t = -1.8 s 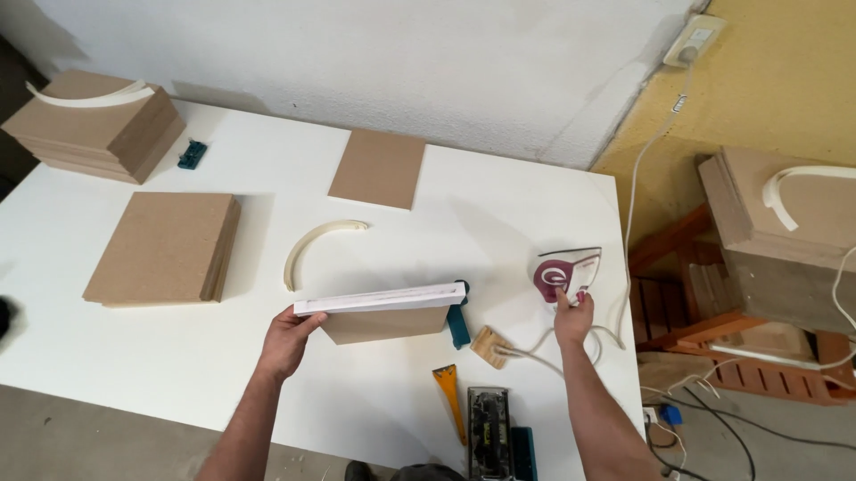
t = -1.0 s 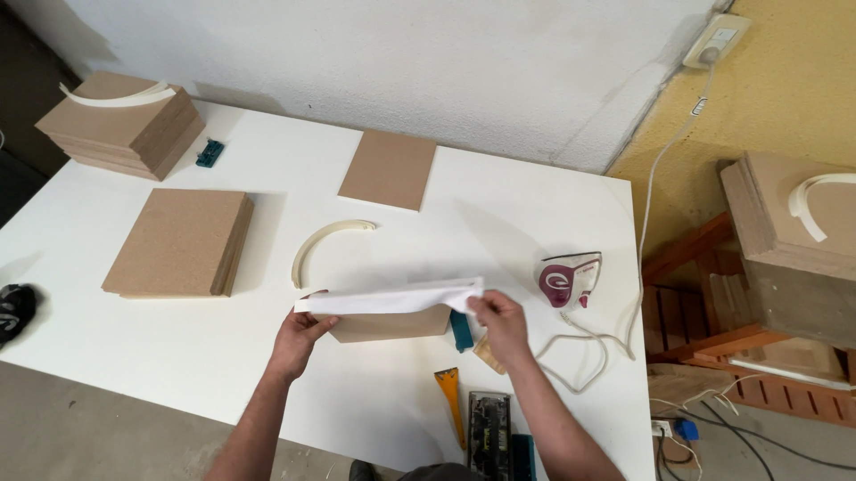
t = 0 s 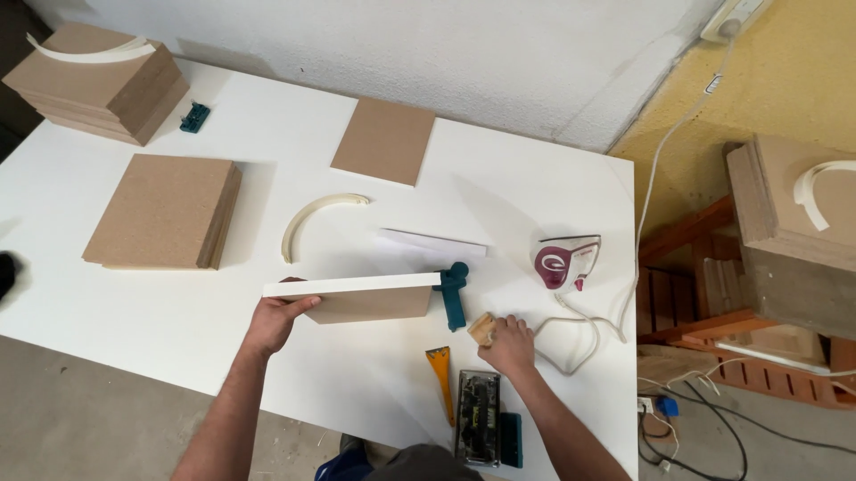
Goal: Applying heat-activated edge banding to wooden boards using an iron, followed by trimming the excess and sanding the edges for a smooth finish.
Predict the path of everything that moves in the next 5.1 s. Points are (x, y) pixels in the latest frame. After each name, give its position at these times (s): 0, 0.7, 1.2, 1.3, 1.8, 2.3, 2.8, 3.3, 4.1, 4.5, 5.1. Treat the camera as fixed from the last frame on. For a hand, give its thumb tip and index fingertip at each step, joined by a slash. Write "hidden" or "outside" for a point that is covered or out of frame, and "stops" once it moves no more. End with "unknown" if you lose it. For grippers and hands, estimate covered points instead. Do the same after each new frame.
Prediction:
edge-banded wooden board: (364, 298) (362, 301) (355, 299) (348, 302) (289, 295) (329, 302) (359, 305) (349, 303) (424, 288) (328, 302) (356, 298)
small wooden block: (484, 330) (413, 281) (363, 281) (338, 287) (219, 295) (290, 294) (450, 288) (353, 291) (240, 290) (316, 295) (447, 271)
left hand: (321, 302)/(317, 289) (329, 303)/(322, 294) (329, 305)/(321, 300) (331, 307)/(322, 302) (321, 310)/(314, 307) (331, 307)/(324, 301) (327, 304)/(318, 299) (328, 307)/(320, 301) (340, 311)/(341, 290) (329, 305)/(322, 300) (325, 304)/(315, 297)
right hand: (477, 346)/(496, 324) (435, 303)/(436, 256) (394, 307)/(403, 265) (374, 310)/(383, 269) (271, 316)/(286, 270) (330, 314)/(337, 271) (461, 305)/(471, 263) (373, 314)/(376, 271) (261, 316)/(275, 271) (337, 314)/(342, 275) (440, 301)/(455, 257)

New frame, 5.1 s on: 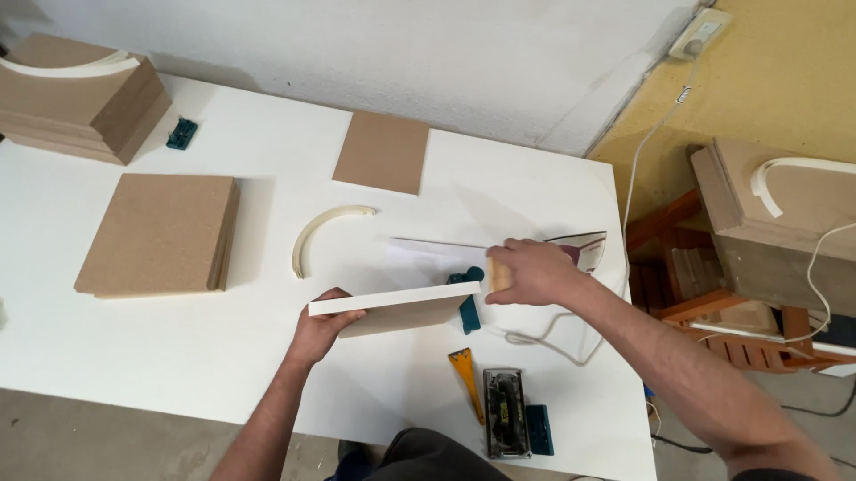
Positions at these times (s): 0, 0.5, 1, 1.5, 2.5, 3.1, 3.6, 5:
edge-banded wooden board: (397, 310) (351, 320) (359, 319) (397, 316) (384, 325) (387, 383) (356, 336) (354, 333)
small wooden block: (499, 275) (367, 310) (380, 312) (520, 308) (524, 315) stops
teal end cutter with handle: (468, 297) (468, 297) (468, 297) (468, 297) (468, 297) (442, 283) (405, 266) (417, 292)
left hand: (368, 318)/(356, 312) (368, 324)/(360, 317) (368, 322)/(360, 315) (365, 318)/(356, 311) (330, 237)/(330, 236) (451, 305)/(435, 308) (387, 283)/(389, 258) (398, 309)/(402, 287)
right hand: (488, 304)/(492, 263) (363, 336)/(361, 290) (377, 334)/(372, 288) (506, 321)/(524, 297) (427, 347)/(435, 341) (429, 390)/(422, 372) (411, 343)/(416, 337) (398, 323)/(401, 317)

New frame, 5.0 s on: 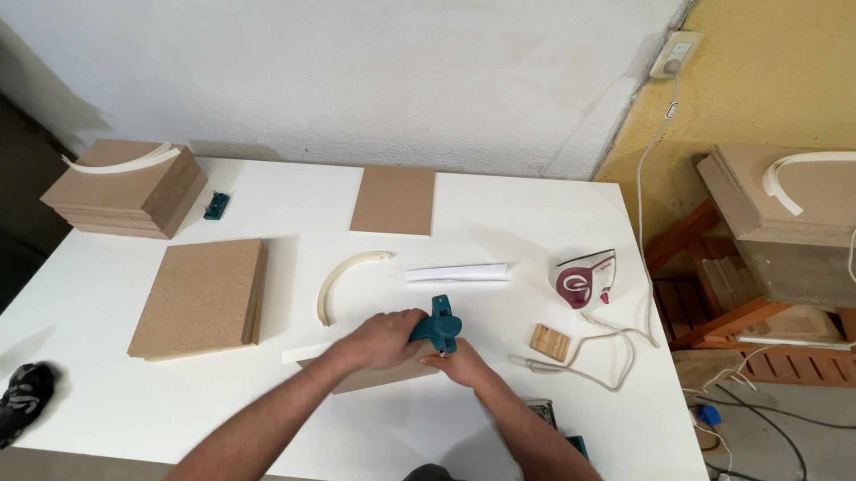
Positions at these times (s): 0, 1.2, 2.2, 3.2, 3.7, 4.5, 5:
edge-banded wooden board: (381, 373) (384, 365) (384, 365) (360, 367) (400, 346) (409, 343) (419, 343)
teal end cutter with handle: (436, 326) (442, 326) (449, 301) (419, 339) (314, 383) (303, 359) (307, 360)
left hand: (419, 345)/(422, 322) (429, 342)/(428, 320) (440, 318)/(437, 295) (321, 369)/(331, 336) (322, 365)/(319, 345) (325, 359)/(325, 348) (332, 364)/(331, 352)
right hand: (423, 359)/(425, 354) (454, 322)/(447, 323) (484, 318)/(488, 306) (421, 368)/(427, 348) (330, 397)/(333, 374) (318, 373)/(317, 347) (327, 373)/(324, 347)

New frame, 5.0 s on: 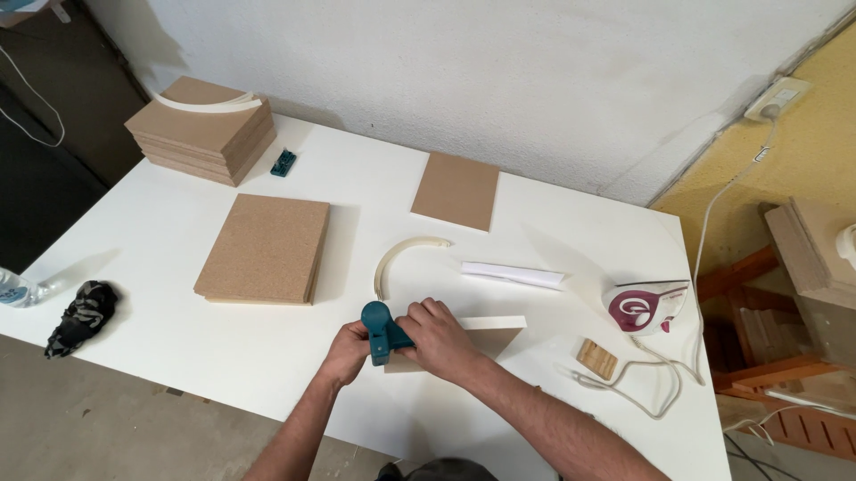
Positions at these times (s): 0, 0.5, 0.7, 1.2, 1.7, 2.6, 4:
edge-banded wooden board: (479, 337) (489, 341) (493, 339) (493, 339) (474, 344) (415, 327) (397, 348)
teal end cutter with handle: (383, 333) (389, 335) (388, 334) (388, 335) (362, 344) (631, 386) (660, 433)
left hand: (390, 341)/(389, 328) (388, 363)/(392, 343) (365, 350)/(386, 341) (380, 307)/(387, 328) (395, 356)/(393, 349) (359, 330)/(342, 325) (309, 371)/(288, 366)
right hand: (400, 349)/(402, 323) (407, 353)/(415, 331) (407, 356)/(418, 338) (406, 357)/(419, 339) (375, 361)/(380, 331) (620, 401)/(634, 404) (478, 377)/(498, 338)

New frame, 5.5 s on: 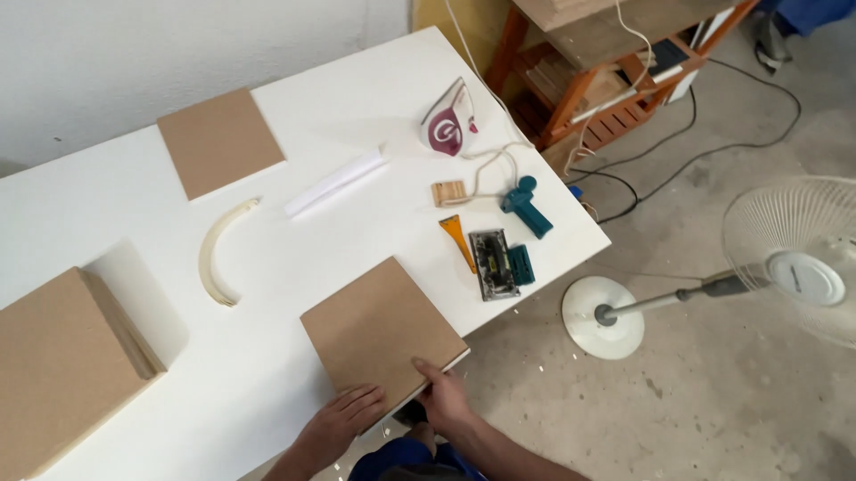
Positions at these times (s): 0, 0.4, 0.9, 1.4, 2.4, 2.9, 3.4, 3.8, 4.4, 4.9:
small teal edge trimmer: (522, 265) (522, 265) (522, 256) (414, 443) (381, 433) (458, 374) (473, 408) (370, 445) (393, 421) (482, 356)
left hand: (361, 415)/(386, 404) (403, 364)/(414, 344) (417, 365)/(428, 321) (415, 371)/(430, 327) (414, 371)/(430, 327) stops
right hand: (418, 360)/(420, 354) (422, 366)/(428, 362) (525, 260)/(544, 249) (424, 431)/(438, 425) (391, 422)/(400, 415) (468, 362)/(473, 361) (477, 394)/(480, 403) (386, 436)/(392, 426) (404, 410)/(411, 405) (495, 345)/(498, 348)

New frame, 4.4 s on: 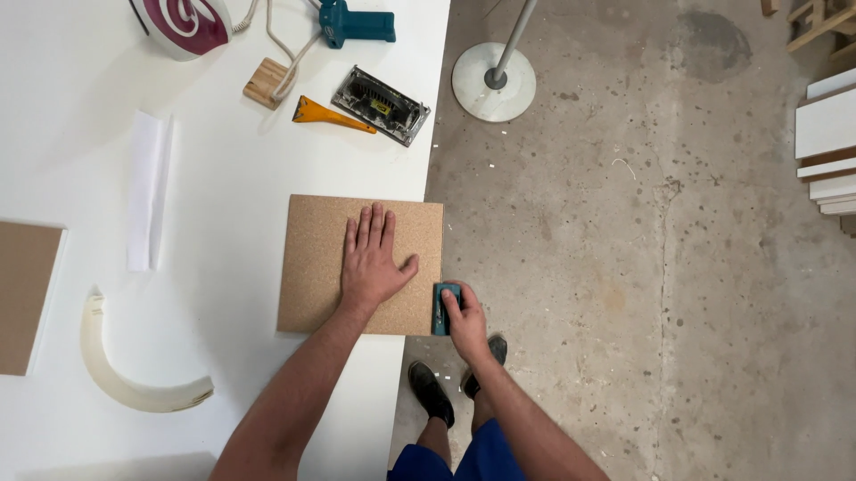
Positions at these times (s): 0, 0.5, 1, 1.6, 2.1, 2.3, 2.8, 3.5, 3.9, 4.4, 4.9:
edge-banded wooden board: (360, 265) (362, 265) (359, 264) (360, 274) (362, 218) (359, 238) (355, 252) stops
small teal edge trimmer: (445, 309) (452, 191) (478, 269) (487, 315) (483, 337) (487, 340) (462, 334) (437, 321) (440, 256) (470, 155) (455, 322)
left hand: (418, 260)/(391, 214) (417, 265)/(392, 216) (414, 259)/(397, 225) (415, 337)/(431, 300) (440, 203)/(434, 180) (434, 196)/(424, 180) (417, 230)/(395, 196) stops
right hand: (445, 292)/(445, 283) (454, 171)/(458, 172) (475, 254)/(482, 250) (485, 289)/(487, 296) (487, 308)/(479, 313) (487, 320)/(482, 326) (465, 317)/(459, 307) (440, 304)/(438, 295) (441, 239)/(442, 233) (469, 149)/(472, 151) (461, 304)/(457, 292)

